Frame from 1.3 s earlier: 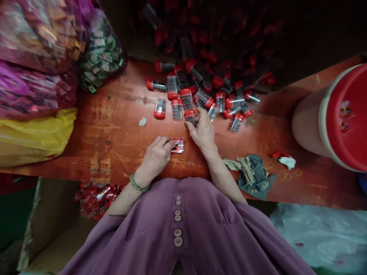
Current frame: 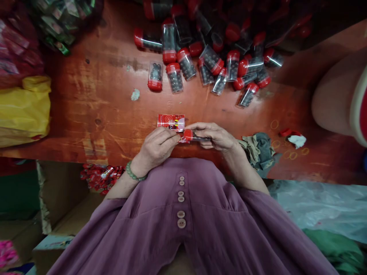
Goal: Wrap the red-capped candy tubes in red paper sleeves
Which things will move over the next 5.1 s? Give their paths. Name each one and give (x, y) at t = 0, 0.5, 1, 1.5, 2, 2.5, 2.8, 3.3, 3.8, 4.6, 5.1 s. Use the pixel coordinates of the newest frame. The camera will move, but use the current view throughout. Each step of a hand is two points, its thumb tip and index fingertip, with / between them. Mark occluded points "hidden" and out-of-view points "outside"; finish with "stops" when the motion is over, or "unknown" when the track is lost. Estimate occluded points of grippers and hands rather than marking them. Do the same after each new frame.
red-capped clear candy tube: (195, 136) (194, 135) (192, 137) (192, 134) (187, 138) (188, 137) (189, 132) (182, 130) (180, 128) (177, 124) (179, 121)
red printed paper sleeve: (179, 137) (178, 132) (176, 130) (177, 129) (178, 130) (176, 125) (167, 117) (158, 110) (159, 106) (159, 102) (160, 99)
left hand: (176, 140)/(181, 140) (173, 135)/(178, 135) (172, 134)/(176, 133) (172, 132)/(177, 133) (175, 136)/(181, 132) (177, 138)/(184, 129) (170, 129)/(174, 126) (174, 120)/(173, 121) (173, 119)/(172, 120) (171, 113)/(171, 114) (172, 110)/(173, 114)
right hand: (195, 134)/(186, 131) (194, 133)/(188, 127) (192, 132)/(187, 127) (190, 130)/(186, 124) (186, 134)/(178, 127) (186, 136)/(181, 129) (180, 137)/(177, 121) (172, 136)/(175, 119) (170, 134)/(170, 116) (170, 131)/(171, 111) (171, 125)/(172, 108)

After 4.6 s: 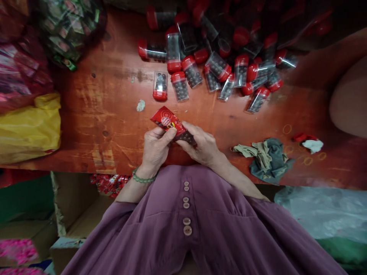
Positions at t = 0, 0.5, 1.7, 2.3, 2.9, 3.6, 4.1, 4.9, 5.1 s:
red-capped clear candy tube: (183, 134) (186, 131) (200, 116) (198, 117) (199, 114) (194, 107) (196, 106) (196, 103) (203, 109)
red printed paper sleeve: (167, 121) (169, 118) (179, 132) (176, 126) (175, 122) (175, 125) (175, 125) (173, 120) (177, 124)
left hand: (179, 128)/(178, 127) (180, 125)/(180, 126) (180, 139)/(179, 133) (171, 129)/(161, 113) (163, 128)/(156, 117) (178, 129)/(178, 135) (174, 128)/(173, 133) (170, 124)/(170, 125) (171, 126)/(170, 129)
right hand: (177, 143)/(178, 123) (178, 138)/(179, 119) (179, 122)/(187, 124) (176, 118)/(188, 121) (178, 113)/(190, 114) (175, 116)/(181, 116) (177, 114)/(184, 113) (183, 107)/(186, 105) (215, 86)/(191, 104)

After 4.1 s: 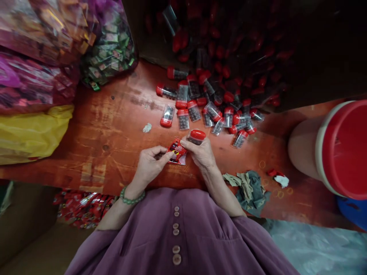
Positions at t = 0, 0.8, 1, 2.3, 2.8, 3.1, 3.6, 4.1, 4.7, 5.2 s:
red-capped clear candy tube: (196, 137) (197, 136) (201, 141) (184, 162) (186, 160) (186, 159) (187, 164) (187, 168) (186, 164) (182, 160)
red printed paper sleeve: (177, 150) (176, 146) (178, 149) (174, 139) (177, 141) (176, 145) (172, 150) (173, 152) (172, 154) (169, 152)
left hand: (175, 153)/(173, 156) (172, 148)/(171, 149) (173, 150)/(171, 152) (173, 148)/(176, 148) (176, 150)/(179, 151) (175, 151)/(178, 156) (169, 158)/(175, 151) (166, 160)/(174, 158) (172, 167)/(181, 166) (175, 173)/(180, 168)
right hand: (180, 141)/(185, 141) (187, 138)/(188, 135) (212, 127)/(192, 135) (177, 162)/(184, 146) (179, 161)/(184, 145) (181, 158)/(182, 152) (182, 156)/(182, 155) (183, 158)/(181, 152) (181, 156)/(178, 156) (183, 148)/(178, 151)

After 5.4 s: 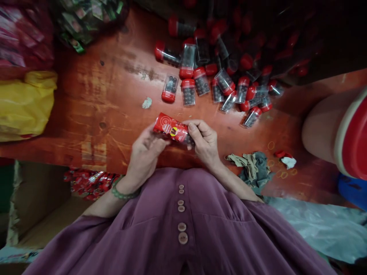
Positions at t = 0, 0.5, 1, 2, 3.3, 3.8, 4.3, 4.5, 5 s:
red-capped clear candy tube: (185, 136) (175, 133) (174, 134) (183, 135) hidden hidden hidden hidden hidden
red printed paper sleeve: (171, 128) (155, 123) (150, 122) (174, 124) hidden hidden hidden hidden hidden
left hand: (170, 142)/(167, 126) (168, 127)/(168, 128) (167, 123)/(168, 121) (178, 135)/(179, 138) (98, 190)/(92, 169) (190, 175)/(191, 167) (177, 138)/(183, 133) (180, 137)/(180, 137) (177, 137)/(177, 142)
right hand: (188, 123)/(181, 126) (178, 139)/(174, 128) (173, 141)/(174, 129) (178, 142)/(180, 123) (181, 143)/(180, 132) (183, 142)/(178, 138) (183, 131)/(179, 129) (172, 98)/(172, 91) (173, 94)/(168, 92)

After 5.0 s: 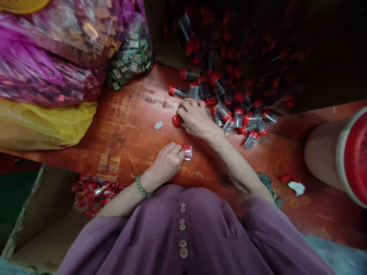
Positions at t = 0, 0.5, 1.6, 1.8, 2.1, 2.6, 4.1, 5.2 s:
red-capped clear candy tube: (179, 118) (187, 128) (204, 169) (210, 162) (203, 165) (195, 168) (196, 173) (206, 164)
red printed paper sleeve: (185, 150) (186, 151) (189, 160) (188, 162) (188, 163) (185, 167) (183, 175) (175, 170)
left hand: (181, 154)/(182, 158) (186, 155)/(185, 156) (188, 165)/(190, 163) (189, 166)/(189, 163) (189, 166)/(189, 164) (189, 166)/(188, 165) (193, 172)/(192, 172) (181, 168)/(180, 161)
right hand: (180, 118)/(176, 116) (183, 134)/(180, 117) (206, 163)/(200, 159) (207, 166)/(206, 154) (200, 170)/(197, 160) (195, 172)/(186, 162) (192, 180)/(182, 167) (204, 167)/(200, 162)

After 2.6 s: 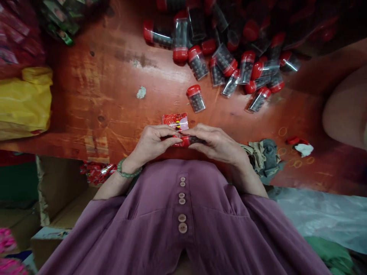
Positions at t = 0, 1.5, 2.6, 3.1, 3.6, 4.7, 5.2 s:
red-capped clear candy tube: (190, 141) (191, 146) (202, 135) (204, 144) (193, 154) (186, 161) (190, 149)
red printed paper sleeve: (178, 141) (174, 149) (167, 148) (165, 137) (164, 143) (164, 149) (170, 144)
left hand: (182, 140)/(183, 138) (188, 145)/(187, 146) (174, 143)/(172, 135) (173, 141)/(173, 141) (172, 146)/(178, 146) (173, 144)/(173, 138) (176, 145)/(171, 143)
right hand: (190, 146)/(178, 135) (188, 154)/(174, 141) (200, 138)/(195, 134) (211, 133)/(190, 135) (188, 142)/(184, 139) (172, 151)/(189, 156) (186, 141)/(183, 144)

